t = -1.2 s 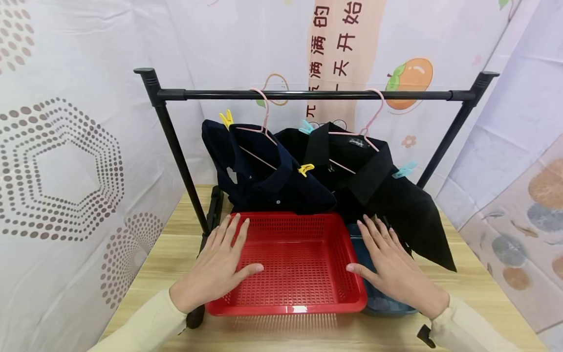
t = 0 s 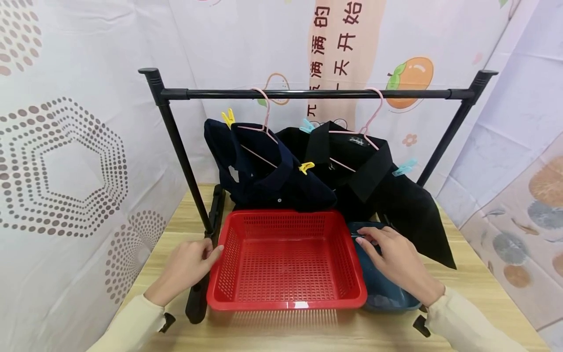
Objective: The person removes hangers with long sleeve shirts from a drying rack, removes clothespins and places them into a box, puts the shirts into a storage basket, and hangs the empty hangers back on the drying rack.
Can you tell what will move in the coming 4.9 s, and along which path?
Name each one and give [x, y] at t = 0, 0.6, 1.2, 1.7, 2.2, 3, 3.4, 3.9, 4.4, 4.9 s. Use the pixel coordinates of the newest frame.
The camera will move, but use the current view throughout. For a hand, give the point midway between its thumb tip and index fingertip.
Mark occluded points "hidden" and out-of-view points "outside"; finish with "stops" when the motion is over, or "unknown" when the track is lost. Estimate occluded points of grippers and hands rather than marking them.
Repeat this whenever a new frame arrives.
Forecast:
navy blue collared shirt: [269, 177] [269, 177] [269, 177] [269, 177] [269, 177] [269, 175] [273, 175] [279, 175] [279, 187] [282, 202]
pink wire hanger: [266, 134] [266, 134] [266, 134] [266, 134] [266, 134] [264, 132] [267, 126] [278, 120] [285, 136] [289, 160]
yellow clothespin: [306, 167] [306, 167] [306, 167] [306, 167] [306, 167] [306, 167] [315, 156] [330, 151] [340, 168] [344, 191]
yellow clothespin: [229, 118] [229, 118] [229, 118] [229, 118] [229, 118] [229, 118] [228, 117] [232, 113] [228, 134] [231, 159]
left hand: [211, 257] [213, 273] [215, 275] [215, 274] [216, 274] [214, 273] stops
right hand: [359, 239] [359, 233] [349, 217] [336, 209] [327, 196] [321, 189] [332, 176] [347, 174] [358, 194] [362, 220]

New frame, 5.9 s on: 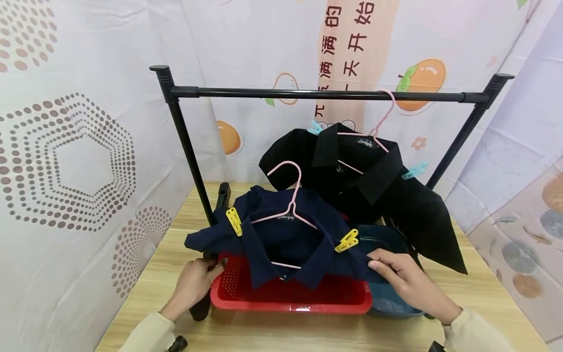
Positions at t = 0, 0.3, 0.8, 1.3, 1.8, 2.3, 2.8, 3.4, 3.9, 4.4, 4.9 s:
pink wire hanger: [290, 216] [288, 229] [291, 232] [293, 232] [293, 230] [289, 236] [287, 236] stops
yellow clothespin: [347, 241] [342, 250] [341, 254] stops
yellow clothespin: [234, 221] [236, 237] [244, 250] stops
left hand: [215, 271] [217, 264] [210, 271] [186, 236] [222, 251] [231, 265] stops
right hand: [368, 270] [363, 277] [361, 280] [363, 280] [364, 277] [363, 276] [362, 274] [352, 265] [337, 260] [338, 260] [341, 258]

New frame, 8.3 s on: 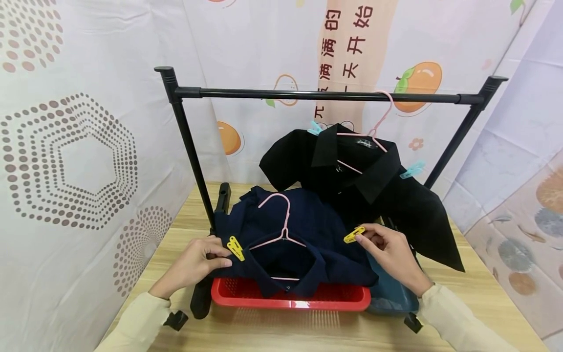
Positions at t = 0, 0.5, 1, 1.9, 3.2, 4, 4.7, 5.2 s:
yellow clothespin: [354, 235] [360, 234] [368, 233] [382, 236] [383, 246] [383, 253] [383, 255] [383, 274]
right hand: [358, 238] [365, 236] [372, 236] [386, 236] [386, 245] [383, 253] stops

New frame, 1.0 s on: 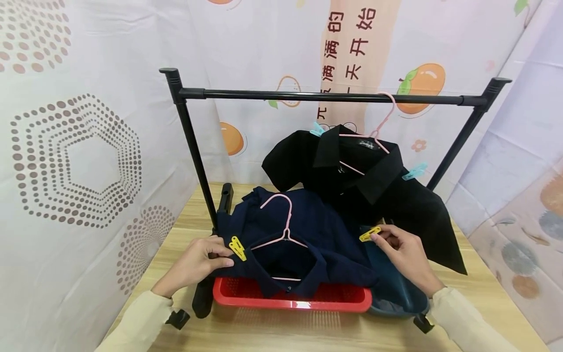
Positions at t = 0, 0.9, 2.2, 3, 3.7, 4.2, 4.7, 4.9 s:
yellow clothespin: [369, 234] [383, 237] [384, 247] [384, 254] [384, 256] [384, 275] stops
right hand: [374, 237] [388, 238] [388, 247] [385, 255] [385, 254] [382, 255] [373, 246] [369, 245]

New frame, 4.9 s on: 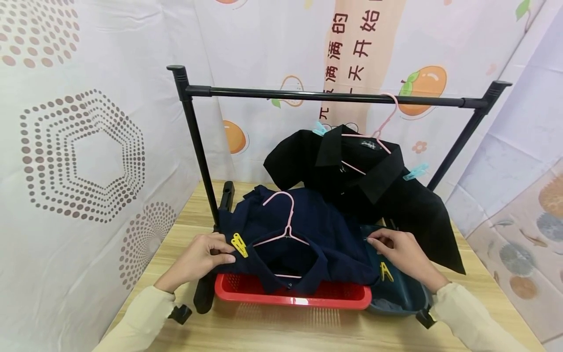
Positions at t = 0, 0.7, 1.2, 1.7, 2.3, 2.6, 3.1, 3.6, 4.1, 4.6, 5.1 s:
navy blue collared shirt: [293, 242] [293, 243] [292, 243] [292, 244] [288, 255] [287, 260] [312, 228] [307, 230] stops
right hand: [369, 244] [352, 240] [328, 239] [303, 239] [273, 237] [262, 234] [241, 239] [237, 256] [228, 252] stops

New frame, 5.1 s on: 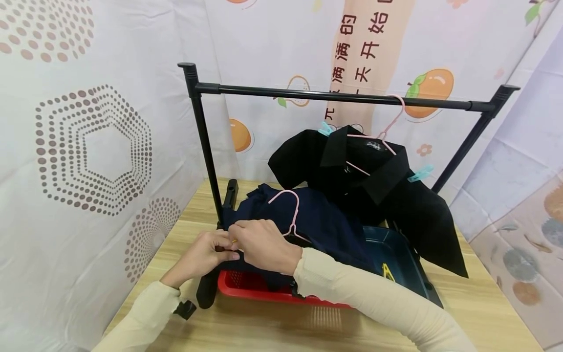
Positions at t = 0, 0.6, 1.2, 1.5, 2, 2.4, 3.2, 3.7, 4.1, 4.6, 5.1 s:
navy blue collared shirt: [310, 233] [312, 230] [314, 230] [317, 228] [321, 226] [326, 225] [285, 256] [290, 252] [292, 248] [295, 246] [297, 244]
yellow clothespin: [238, 240] [238, 241] [240, 239] [244, 238] [251, 234] [256, 231] [271, 227] [283, 226] [290, 224] [299, 224] [310, 224]
right hand: [230, 248] [229, 242] [232, 239] [235, 238] [242, 233] [249, 230] [264, 226] [277, 224] [285, 223] [296, 223] [309, 222]

